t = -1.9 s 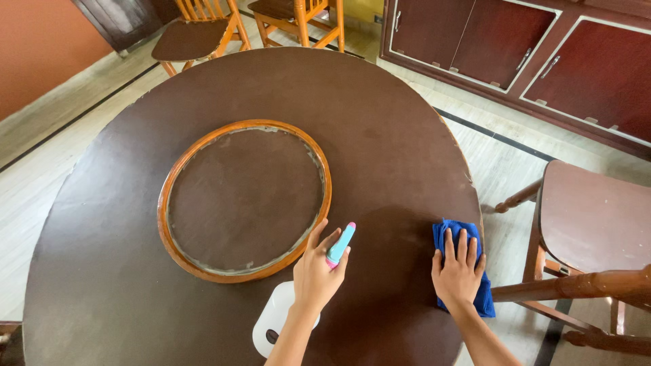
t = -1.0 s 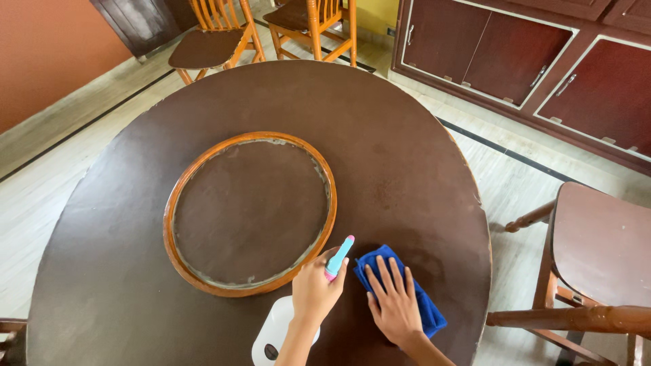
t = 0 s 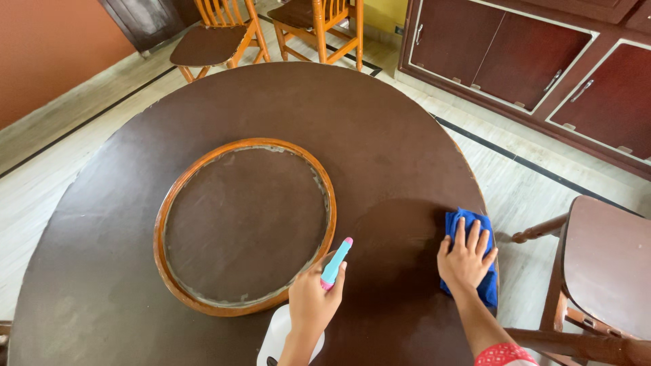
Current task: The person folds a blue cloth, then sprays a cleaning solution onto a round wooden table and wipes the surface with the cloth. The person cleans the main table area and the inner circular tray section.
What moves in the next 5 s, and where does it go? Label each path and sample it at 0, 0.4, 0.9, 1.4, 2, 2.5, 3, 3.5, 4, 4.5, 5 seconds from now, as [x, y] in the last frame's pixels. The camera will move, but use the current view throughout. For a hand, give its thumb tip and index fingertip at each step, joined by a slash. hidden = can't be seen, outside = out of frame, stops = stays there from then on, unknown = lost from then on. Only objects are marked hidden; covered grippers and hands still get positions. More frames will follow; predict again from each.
blue cloth: [470, 257] [451, 265] [376, 270] [372, 233] [418, 207] [470, 232] [462, 272] [387, 304] [331, 324] [376, 281] [386, 276]
white spray bottle with turquoise and pink nozzle: [302, 317] [301, 317] [298, 323] [296, 318] [299, 306] [299, 307] [296, 313] [279, 326] [248, 350] outside outside
left hand: [343, 263]/[338, 254] [343, 263]/[339, 254] [339, 266]/[334, 255] [333, 269]/[329, 256] [330, 260]/[326, 250] [333, 260]/[329, 249] [335, 261]/[331, 253] [315, 267]/[313, 257] [266, 285]/[266, 273] [238, 335]/[235, 321] outside
right hand: [447, 239]/[463, 220] [424, 251]/[437, 230] [345, 269]/[350, 244] [345, 230]/[348, 206] [395, 197]/[404, 177] [449, 216]/[461, 197] [435, 260]/[444, 237] [357, 304]/[357, 275] [301, 339]/[290, 311] [349, 282]/[345, 256] [359, 272]/[360, 246]

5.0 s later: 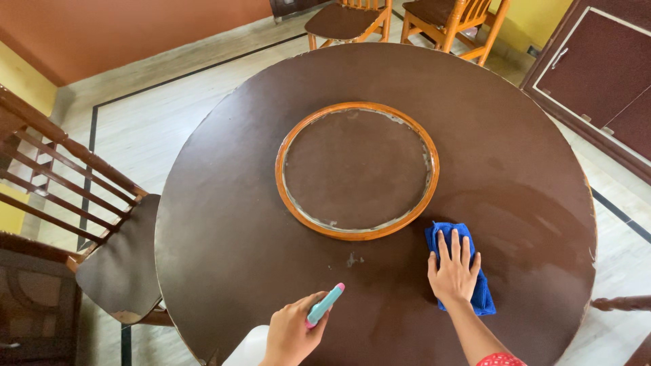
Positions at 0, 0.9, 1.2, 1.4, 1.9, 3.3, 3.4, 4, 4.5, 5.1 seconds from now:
blue cloth: [460, 267] [361, 291] [366, 300] [415, 322] [431, 364] [417, 340] [416, 341] [408, 325] [351, 313] [360, 311]
white spray bottle with turquoise and pink nozzle: [275, 338] [268, 315] [263, 319] [261, 323] [262, 325] [265, 308] [262, 305] [262, 256] [263, 230] [257, 217]
left hand: [327, 308]/[329, 294] [310, 273]/[310, 260] [307, 278]/[310, 264] [308, 282]/[312, 269] [308, 279]/[310, 267] [302, 250]/[303, 248] [295, 243]/[298, 242] [302, 209]/[302, 206] [304, 191]/[305, 195] [304, 189]/[307, 188]
right hand: [432, 255]/[441, 232] [331, 286]/[337, 260] [340, 295]/[346, 269] [388, 305]/[400, 281] [403, 338]/[419, 316] [392, 316]/[408, 294] [391, 317]/[407, 296] [383, 311]/[405, 292] [328, 300]/[343, 279] [353, 289]/[370, 277]

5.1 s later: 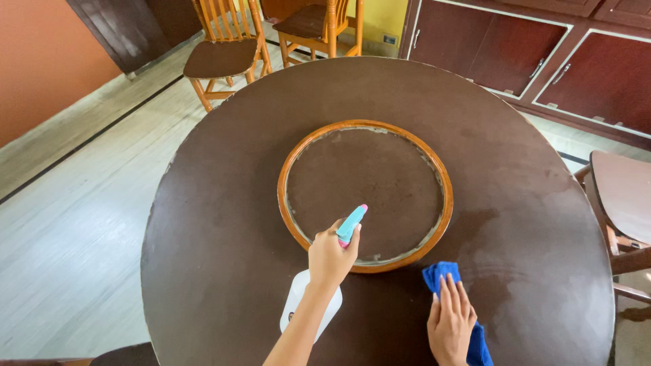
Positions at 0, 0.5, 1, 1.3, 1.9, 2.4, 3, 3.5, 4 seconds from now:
blue cloth: [457, 313] [396, 249] [419, 217] [421, 207] [384, 223] [379, 233] [388, 184] [398, 164] [369, 208]
white spray bottle with turquoise and pink nozzle: [319, 283] [315, 272] [315, 260] [315, 257] [313, 251] [316, 245] [310, 224] [307, 224] [304, 231]
left hand: [358, 226]/[353, 224] [355, 217]/[350, 216] [353, 207]/[349, 212] [352, 205]/[348, 212] [345, 196]/[342, 200] [345, 196]/[341, 201] [335, 173]/[333, 173] [337, 176]/[333, 180] [336, 181]/[331, 184]
right hand: [434, 297]/[443, 277] [364, 256]/[360, 229] [393, 204]/[404, 185] [394, 196]/[402, 177] [353, 232]/[348, 211] [352, 253]/[338, 237] [362, 186]/[358, 167] [370, 163]/[370, 144] [335, 216]/[333, 199]

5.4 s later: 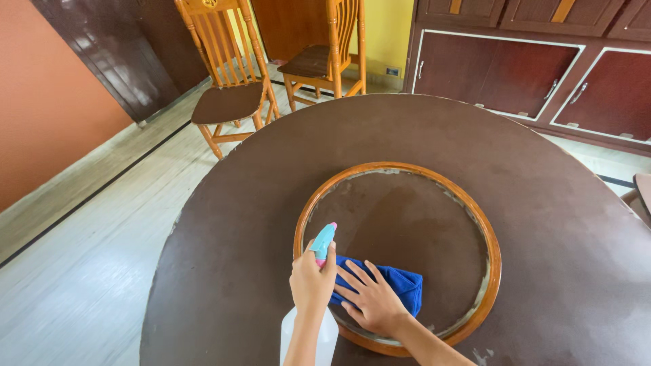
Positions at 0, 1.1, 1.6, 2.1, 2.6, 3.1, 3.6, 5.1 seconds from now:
blue cloth: [376, 288] [426, 214] [392, 204] [373, 217] [366, 238] [380, 291] [353, 244] [393, 288]
left hand: [332, 244]/[326, 246] [331, 242]/[327, 246] [329, 239]/[326, 242] [326, 241]/[322, 244] [325, 243]/[320, 244] [318, 241]/[317, 251] [325, 248]/[319, 247] [327, 247]/[323, 250]
right hand: [345, 306]/[333, 283] [397, 202]/[404, 183] [364, 197]/[367, 180] [344, 216]/[342, 198] [336, 246]/[332, 223] [363, 318]/[339, 305] [329, 261]/[321, 245] [365, 299]/[354, 274]

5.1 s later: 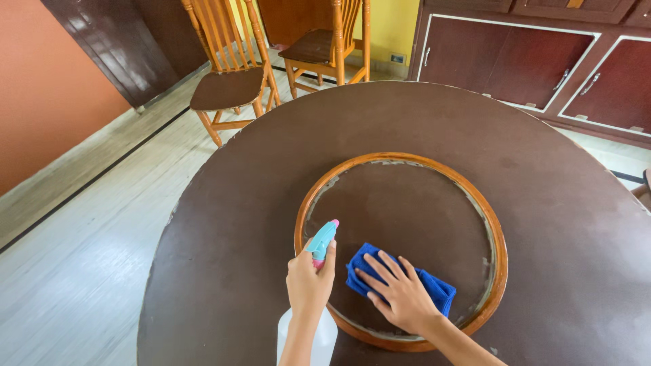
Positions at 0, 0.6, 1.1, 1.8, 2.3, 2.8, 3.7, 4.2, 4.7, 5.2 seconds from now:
blue cloth: [400, 284] [467, 256] [467, 256] [405, 241] [365, 251] [437, 224] [397, 297] [446, 278] [462, 278] [464, 277]
white spray bottle with turquoise and pink nozzle: [309, 309] [325, 312] [329, 312] [331, 310] [329, 310] [328, 311] [329, 322] [334, 324] [337, 325] [340, 329]
left hand: [332, 242]/[327, 245] [361, 250]/[357, 251] [370, 254]/[364, 258] [366, 251]/[361, 248] [365, 253]/[357, 259] [364, 254]/[359, 253] [374, 265]/[368, 259] [384, 275]/[375, 270] [386, 277]/[377, 274] [393, 284]/[385, 276]
right hand: [371, 295]/[359, 269] [440, 238]/[450, 220] [439, 237]/[450, 218] [372, 235]/[380, 210] [338, 268]/[331, 240] [407, 219]/[410, 198] [355, 307]/[353, 282] [419, 262]/[434, 238] [444, 255]/[460, 237] [444, 256]/[461, 237]

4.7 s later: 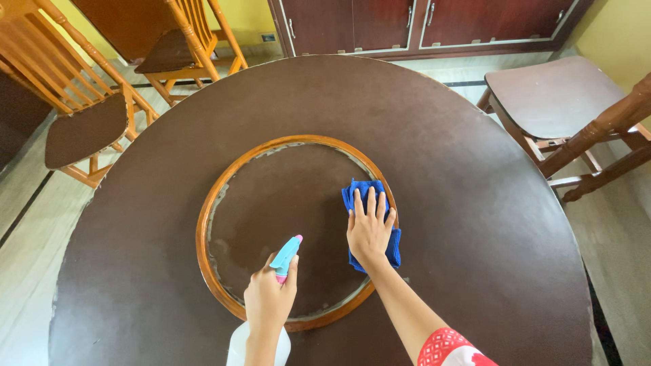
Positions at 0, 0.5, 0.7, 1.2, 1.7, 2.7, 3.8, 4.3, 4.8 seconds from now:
blue cloth: [371, 225] [371, 224] [371, 224] [370, 225] [345, 242] [348, 214] [473, 285] [532, 305] [542, 306]
white spray bottle with turquoise and pink nozzle: [263, 322] [268, 324] [266, 326] [269, 324] [266, 325] [265, 323] [316, 345] [377, 328] [412, 308]
left hand: [294, 257]/[289, 257] [303, 261]/[297, 255] [302, 264]/[296, 253] [301, 259]/[296, 258] [301, 257]/[298, 253] [298, 257]/[294, 255] [383, 296]/[377, 283] [437, 273]/[427, 266] [453, 250]/[440, 250]
right hand: [351, 212]/[358, 190] [349, 212]/[357, 190] [349, 212]/[357, 190] [347, 213]/[354, 191] [320, 249]/[312, 226] [322, 213]/[321, 188] [447, 281]/[447, 252] [501, 295]/[505, 265] [508, 307]/[501, 273]

